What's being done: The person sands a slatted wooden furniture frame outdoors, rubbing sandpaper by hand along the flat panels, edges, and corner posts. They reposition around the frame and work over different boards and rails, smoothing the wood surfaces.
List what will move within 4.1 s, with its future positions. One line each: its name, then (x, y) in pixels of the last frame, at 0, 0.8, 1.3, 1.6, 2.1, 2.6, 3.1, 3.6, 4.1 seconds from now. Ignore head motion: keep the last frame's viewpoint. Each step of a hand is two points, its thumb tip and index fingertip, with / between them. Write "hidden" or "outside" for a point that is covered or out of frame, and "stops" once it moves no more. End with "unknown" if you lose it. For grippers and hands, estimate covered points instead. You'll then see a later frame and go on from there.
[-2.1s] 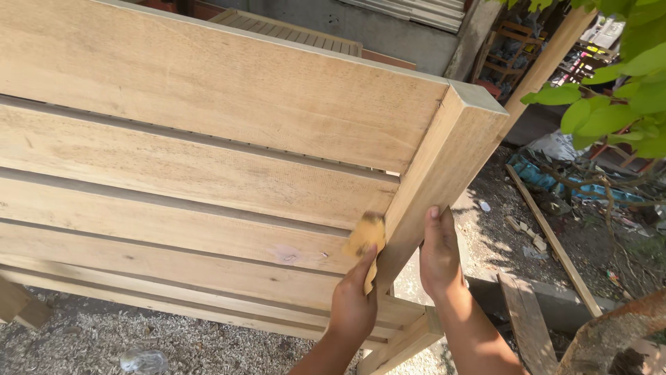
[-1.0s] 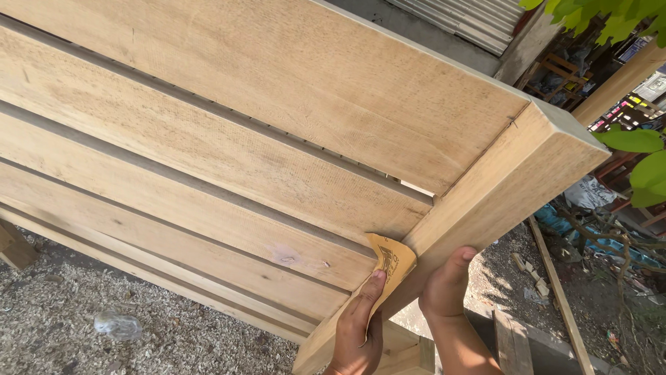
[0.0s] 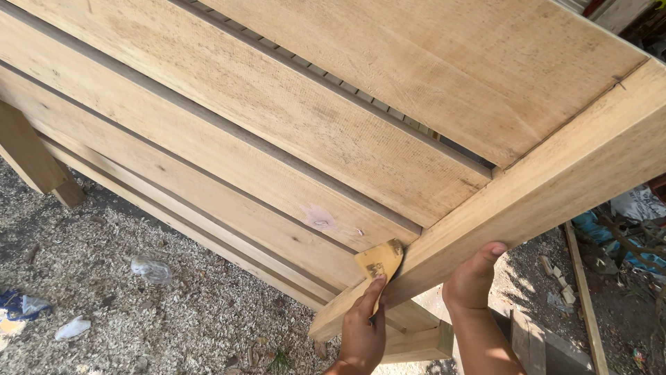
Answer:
sandpaper sheet, tan with black grit: (380, 265) (362, 280) (341, 296) (372, 281) (409, 245) (391, 236) (464, 198) (538, 117) (353, 317)
left hand: (386, 293)/(388, 266) (374, 309)/(377, 280) (361, 272)/(365, 292) (385, 286)/(388, 276) (426, 281)/(432, 251) (402, 271)/(400, 229) (453, 238)/(513, 213) (499, 185)/(577, 160) (336, 326)/(372, 326)
right hand: (507, 251)/(491, 215) (490, 261)/(473, 225) (452, 280)/(436, 268) (436, 297)/(422, 291) (429, 284)/(394, 271) (463, 274)/(425, 251) (517, 266)/(473, 234) (492, 285)/(453, 258) (428, 367)/(406, 349)

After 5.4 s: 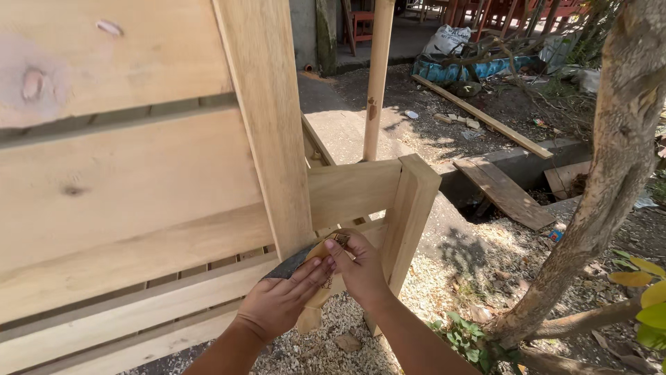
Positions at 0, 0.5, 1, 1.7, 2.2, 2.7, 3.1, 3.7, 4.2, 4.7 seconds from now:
sandpaper sheet, tan with black grit: (308, 262) (276, 121) (300, 252) (247, 321) (272, 235) (278, 233) (301, 265) (271, 218) (260, 209) (280, 204)
left hand: (302, 286)/(339, 258) (297, 157)/(309, 98) (320, 291)/(328, 268) (255, 304)/(253, 290) (287, 238)/(283, 215) (281, 233)/(290, 230) (316, 286)/(297, 251) (277, 216)/(284, 206) (271, 214)/(288, 217) (285, 217)/(298, 210)
right hand: (326, 238)/(322, 235) (346, 216)/(373, 170) (310, 249)/(331, 205) (328, 291)/(338, 266) (309, 199)/(312, 177) (327, 201)/(333, 177) (329, 208)/(336, 180) (306, 220)/(317, 186) (300, 223)/(312, 190) (318, 212)/(324, 189)

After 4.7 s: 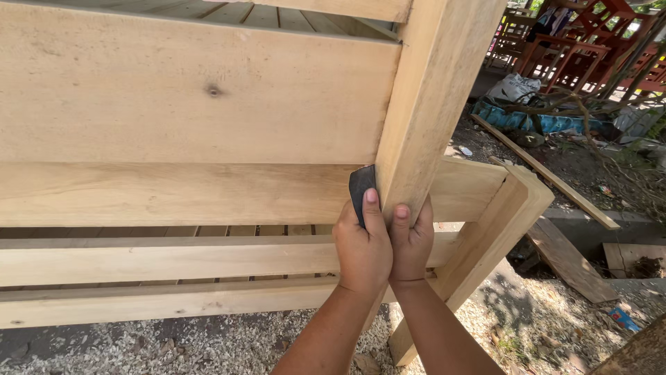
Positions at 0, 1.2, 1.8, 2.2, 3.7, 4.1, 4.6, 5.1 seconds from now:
sandpaper sheet, tan with black grit: (362, 189) (348, 248) (334, 262) (336, 254) (331, 290) (386, 209) (372, 253) (389, 319)
left hand: (368, 202)/(376, 201) (354, 237)/(361, 224) (346, 230)/(357, 239) (353, 214)/(369, 221) (331, 267)/(350, 271) (404, 207)/(392, 161) (406, 272)/(446, 242) outside
right hand: (403, 206)/(406, 186) (415, 206)/(422, 177) (414, 206)/(414, 183) (414, 206)/(416, 184) (413, 211)/(410, 192) (420, 204)/(398, 187) (430, 274)/(423, 262) (440, 343)/(426, 338)

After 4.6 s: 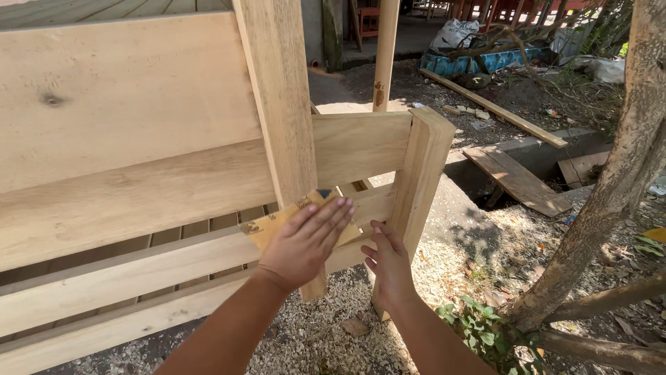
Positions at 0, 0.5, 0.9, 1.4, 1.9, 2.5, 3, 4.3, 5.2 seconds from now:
sandpaper sheet, tan with black grit: (300, 221) (344, 278) (368, 309) (327, 254) (314, 313) (330, 278) (326, 264) (308, 141) (297, 102)
left hand: (337, 230)/(364, 192) (371, 334)/(357, 334) (324, 278)/(317, 286) (280, 265)/(248, 209) (272, 265)/(246, 216) (271, 258)/(250, 206) (298, 192)/(252, 170) (287, 205)/(249, 180) (283, 213)/(246, 195)
right hand: (373, 228)/(368, 218) (404, 287)/(394, 287) (373, 300)/(368, 302) (305, 245)/(316, 222) (318, 288)/(347, 270) (317, 268)/(315, 251) (320, 264)/(308, 246) (307, 140)/(278, 141) (298, 95)/(264, 107)

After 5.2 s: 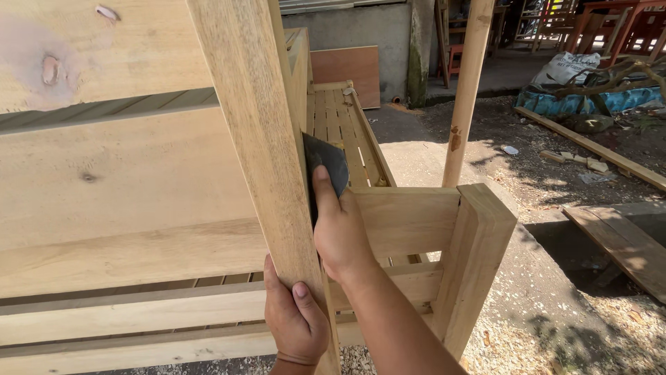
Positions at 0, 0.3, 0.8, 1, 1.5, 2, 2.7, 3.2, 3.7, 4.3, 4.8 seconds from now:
sandpaper sheet, tan with black grit: (326, 170) (319, 180) (316, 185) (340, 309) (341, 322) (344, 340) (335, 305) (343, 344) outside (339, 314) (337, 284)
right hand: (323, 165)/(293, 171) (317, 194)/(295, 195) (319, 210)/(292, 217) (331, 299)/(320, 283) (332, 314)/(320, 300) (336, 327)/(326, 314) (334, 319)/(317, 305) (332, 345)/(341, 316) (318, 352)/(357, 321) (340, 318)/(322, 307) (336, 279)/(322, 287)

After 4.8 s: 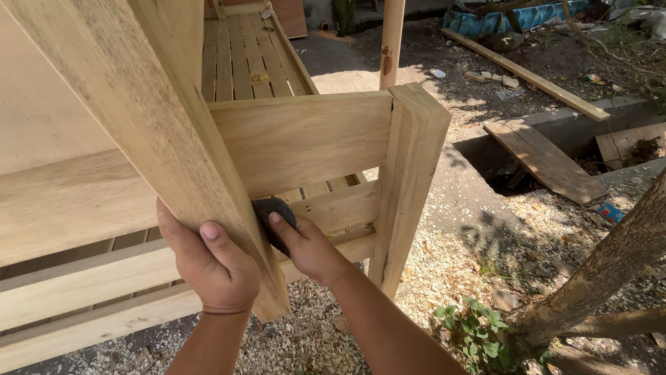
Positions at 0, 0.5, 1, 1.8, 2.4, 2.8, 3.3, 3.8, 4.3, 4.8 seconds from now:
sandpaper sheet, tan with black grit: (275, 220) (287, 254) (284, 266) (273, 228) (293, 275) (292, 276) (301, 307) (285, 246) (300, 248) (274, 193)
left hand: (208, 224)/(158, 194) (211, 226)/(159, 199) (212, 228)/(160, 199) (214, 224)/(162, 194) (212, 223)/(162, 196) (212, 223)/(163, 196) (212, 221)/(160, 190) (218, 217)/(172, 185) (239, 250)/(219, 209) (172, 227)/(162, 183)
right hand: (271, 215)/(259, 226) (259, 215)/(247, 239) (266, 228)/(252, 240) (269, 215)/(244, 226) (292, 271)/(268, 287) (293, 270)/(267, 282) (295, 279)/(277, 289) (285, 247)/(257, 241) (294, 241)/(277, 237) (224, 226)/(211, 180)

